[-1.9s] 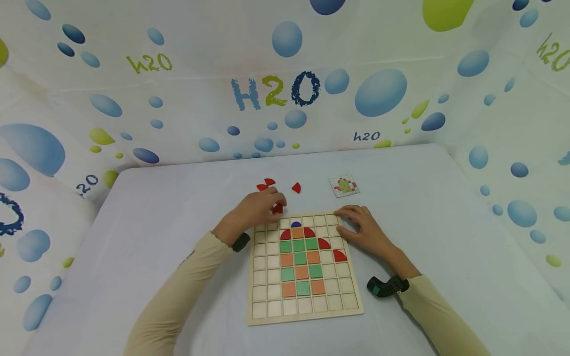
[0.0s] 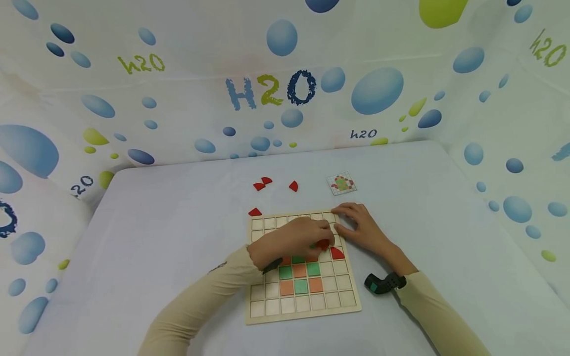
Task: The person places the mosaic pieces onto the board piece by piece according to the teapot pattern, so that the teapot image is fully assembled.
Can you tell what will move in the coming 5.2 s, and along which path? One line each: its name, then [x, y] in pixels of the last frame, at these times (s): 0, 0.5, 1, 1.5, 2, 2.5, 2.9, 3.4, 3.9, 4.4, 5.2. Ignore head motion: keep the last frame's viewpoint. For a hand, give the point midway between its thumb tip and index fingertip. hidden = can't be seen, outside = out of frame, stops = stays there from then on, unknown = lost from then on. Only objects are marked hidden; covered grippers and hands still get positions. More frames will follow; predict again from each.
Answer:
red quarter-circle mosaic piece: [323, 244] [334, 261] [338, 264] stops
left hand: [319, 248] [330, 265] [336, 268] [334, 271] [332, 270] [333, 273] [336, 272] [334, 270] [319, 249] [296, 235] [254, 214]

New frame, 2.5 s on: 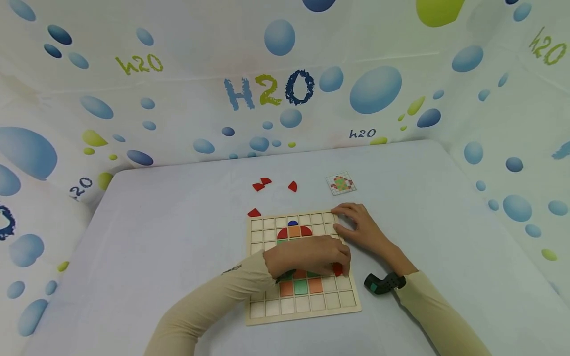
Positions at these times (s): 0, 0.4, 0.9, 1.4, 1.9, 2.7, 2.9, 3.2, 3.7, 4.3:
left hand: [332, 273] [335, 272] [333, 270] [318, 249] [295, 235] [253, 214] [248, 216] stops

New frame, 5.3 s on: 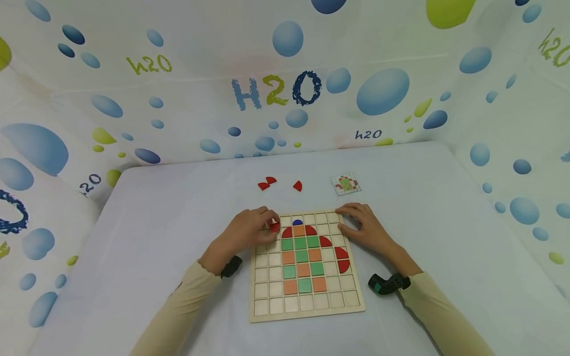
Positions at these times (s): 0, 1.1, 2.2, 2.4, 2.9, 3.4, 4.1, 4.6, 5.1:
red quarter-circle mosaic piece: [274, 227] [297, 253] [328, 281] [328, 283] [332, 286] stops
left hand: [269, 229] [293, 254] [323, 285] [325, 287] [327, 289] [326, 289] [316, 271] [294, 245] [278, 225]

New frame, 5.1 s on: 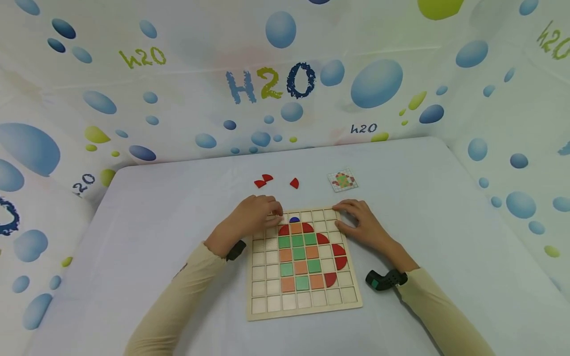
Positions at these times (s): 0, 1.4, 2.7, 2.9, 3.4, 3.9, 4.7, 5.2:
red quarter-circle mosaic piece: [259, 183] [260, 182] [256, 187] [257, 189] [257, 195] [262, 203] [266, 226] [267, 237]
left hand: [274, 218] [254, 187] [252, 190] [251, 192] [252, 198] [257, 206] [261, 229] [261, 240]

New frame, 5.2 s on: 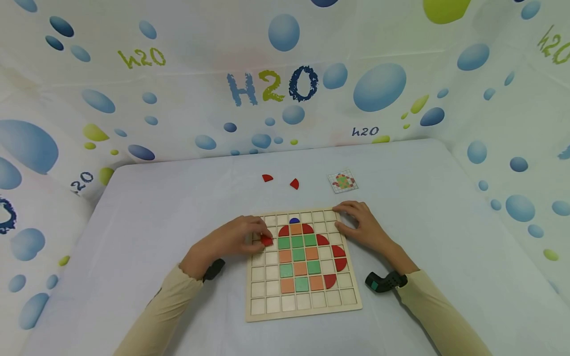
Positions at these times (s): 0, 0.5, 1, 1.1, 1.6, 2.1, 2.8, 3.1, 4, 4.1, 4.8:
red quarter-circle mosaic piece: [266, 240] [269, 257] stops
left hand: [260, 244] [262, 260] [263, 262] [263, 262] [267, 260] [273, 241] [281, 216] [284, 207] [291, 187] stops

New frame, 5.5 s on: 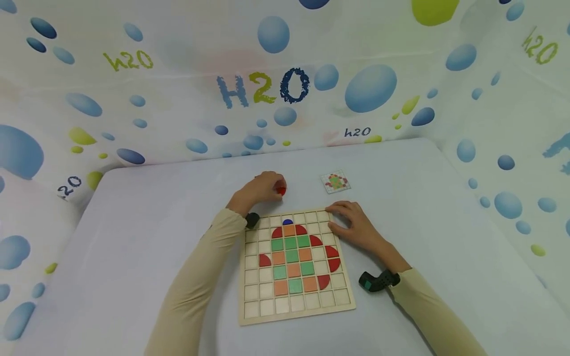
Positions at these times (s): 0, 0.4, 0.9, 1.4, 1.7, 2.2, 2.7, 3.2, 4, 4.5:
red quarter-circle mosaic piece: [281, 191] [275, 194] [269, 200] [265, 213] [264, 222] [259, 236] [258, 256] [261, 271] [266, 280] [269, 280]
left hand: [276, 193] [271, 197] [264, 203] [261, 217] [258, 223] [253, 240] [251, 260] [253, 272] [259, 279] [259, 278]

